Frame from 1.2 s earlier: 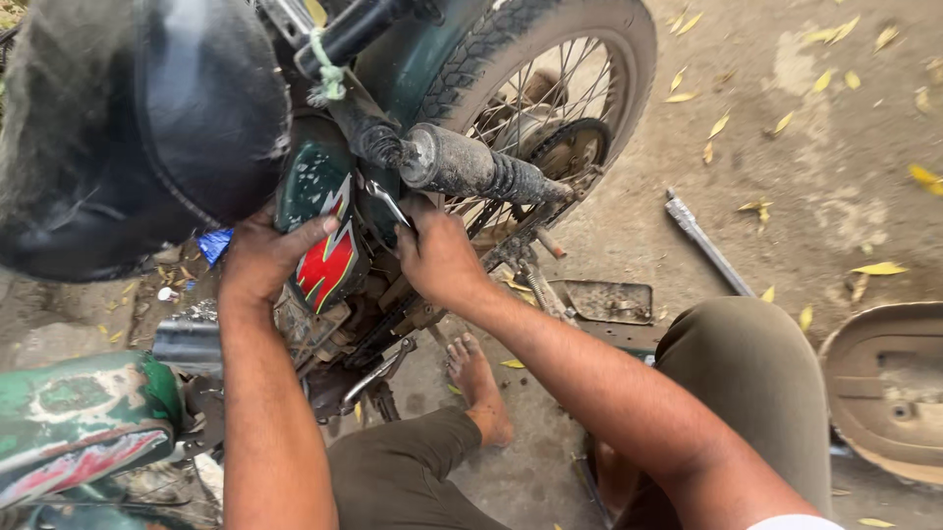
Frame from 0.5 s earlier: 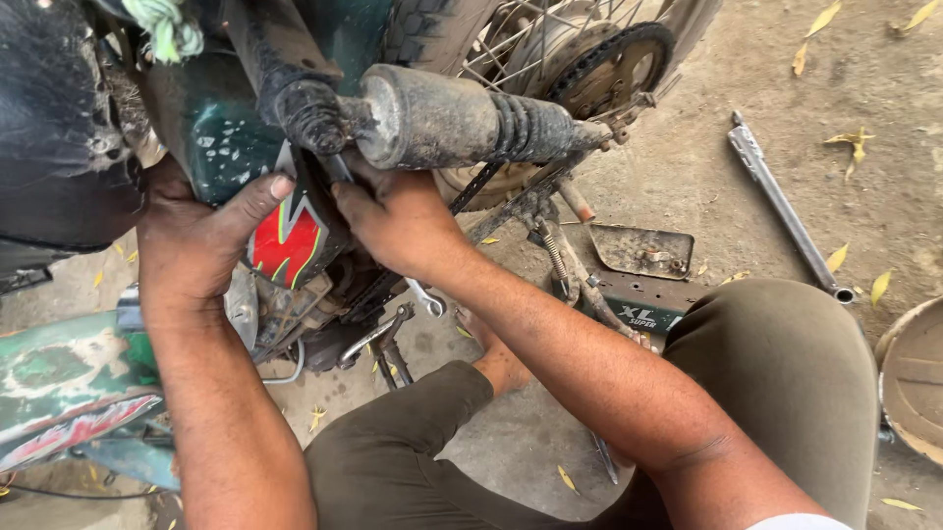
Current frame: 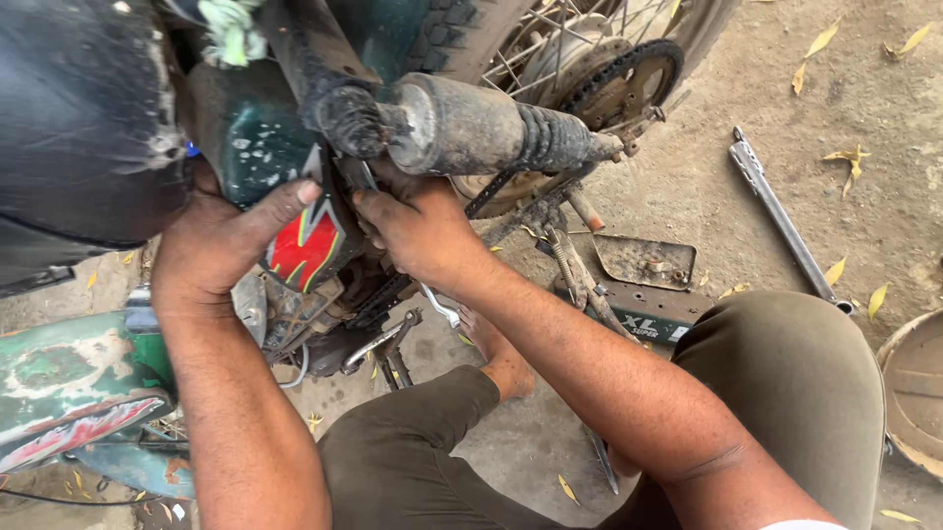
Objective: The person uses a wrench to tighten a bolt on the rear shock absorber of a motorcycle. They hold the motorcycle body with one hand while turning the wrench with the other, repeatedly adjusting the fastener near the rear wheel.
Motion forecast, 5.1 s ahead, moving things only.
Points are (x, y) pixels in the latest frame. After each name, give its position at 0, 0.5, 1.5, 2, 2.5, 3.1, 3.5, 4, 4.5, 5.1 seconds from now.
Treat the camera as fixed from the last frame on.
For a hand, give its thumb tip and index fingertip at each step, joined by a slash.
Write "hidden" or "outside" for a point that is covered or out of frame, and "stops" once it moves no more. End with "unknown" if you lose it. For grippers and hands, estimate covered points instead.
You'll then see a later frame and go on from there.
silver combination wrench: (401, 243) (377, 216) (388, 254) (395, 239) (382, 233) (390, 221) (400, 235) (389, 225) (381, 215) (418, 227)
left hand: (307, 187)/(276, 150) (313, 183)/(276, 153) (297, 207)/(281, 170) (302, 202)/(276, 170) (298, 209)/(274, 173) (300, 210)/(271, 168) (301, 197)/(268, 155) (306, 197)/(271, 157) (307, 196)/(276, 171) (311, 196)/(290, 184)
right hand: (362, 197)/(350, 169) (352, 187)/(360, 177) (352, 201)/(364, 181) (355, 201)/(357, 171) (355, 207)/(368, 189) (360, 193)/(370, 177) (363, 199)/(376, 191) (362, 195)/(370, 172) (353, 198)/(371, 186) (391, 210)/(377, 212)

